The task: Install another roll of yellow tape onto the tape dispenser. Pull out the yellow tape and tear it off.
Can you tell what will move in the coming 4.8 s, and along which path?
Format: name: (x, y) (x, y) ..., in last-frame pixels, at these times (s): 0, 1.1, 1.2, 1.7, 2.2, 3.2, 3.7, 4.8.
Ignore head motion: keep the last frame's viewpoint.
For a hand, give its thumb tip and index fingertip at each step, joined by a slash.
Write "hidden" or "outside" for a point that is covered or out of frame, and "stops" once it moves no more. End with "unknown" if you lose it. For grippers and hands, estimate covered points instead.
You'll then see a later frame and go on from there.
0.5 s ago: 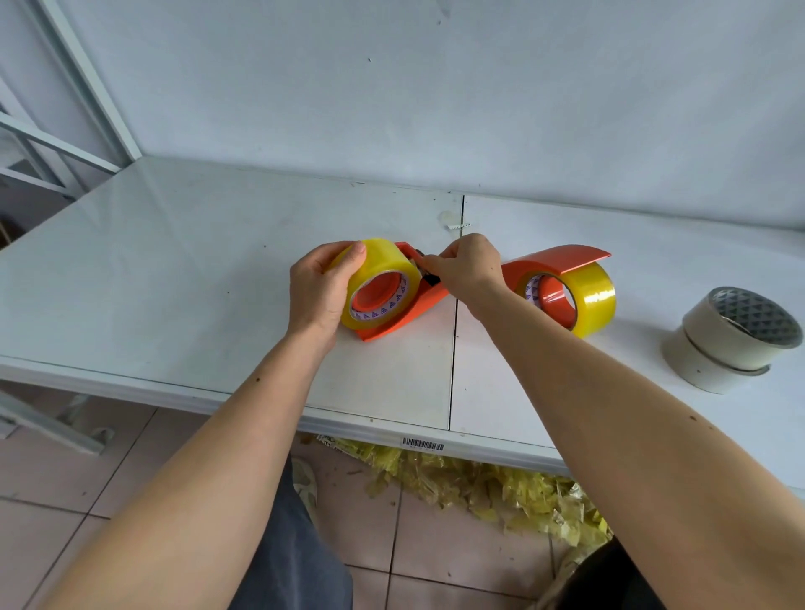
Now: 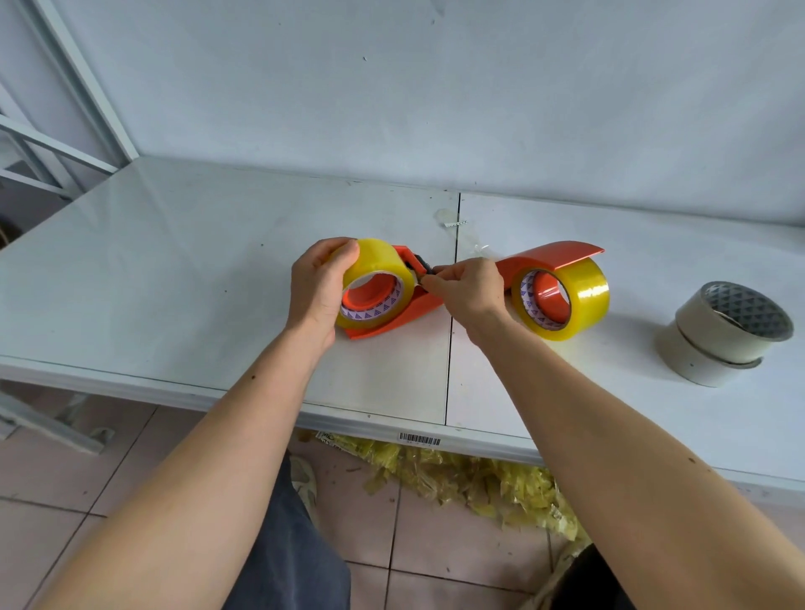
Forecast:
orange tape dispenser with yellow tape roll: (380, 288) (377, 294) (380, 296) (362, 294) (348, 295) (327, 248) (345, 231) (392, 248)
left hand: (356, 245)/(359, 244) (378, 293)/(355, 254) (385, 297)/(368, 255) (371, 274)/(354, 259) (353, 282)/(333, 258) (282, 231)/(299, 242) (290, 234)/(353, 238) (373, 309)/(329, 280)
right hand: (425, 281)/(428, 291) (444, 254)/(450, 262) (449, 251)/(456, 258) (462, 247)/(460, 251) (470, 239)/(465, 241) (377, 246)/(369, 246) (338, 227)/(370, 205) (369, 250)/(362, 228)

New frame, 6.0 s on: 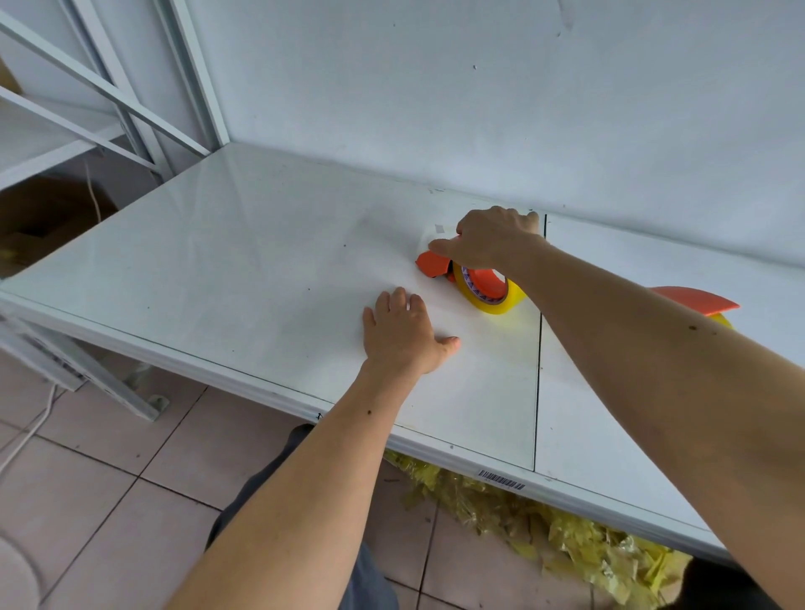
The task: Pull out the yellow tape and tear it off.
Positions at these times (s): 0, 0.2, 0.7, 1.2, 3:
orange tape dispenser with yellow tape roll: (479, 272) (484, 271) (488, 275) (498, 281) (520, 295)
right hand: (440, 241)/(472, 254) (442, 241)/(474, 248) (444, 256)/(479, 247) (452, 268)/(480, 245) (474, 297)/(493, 263)

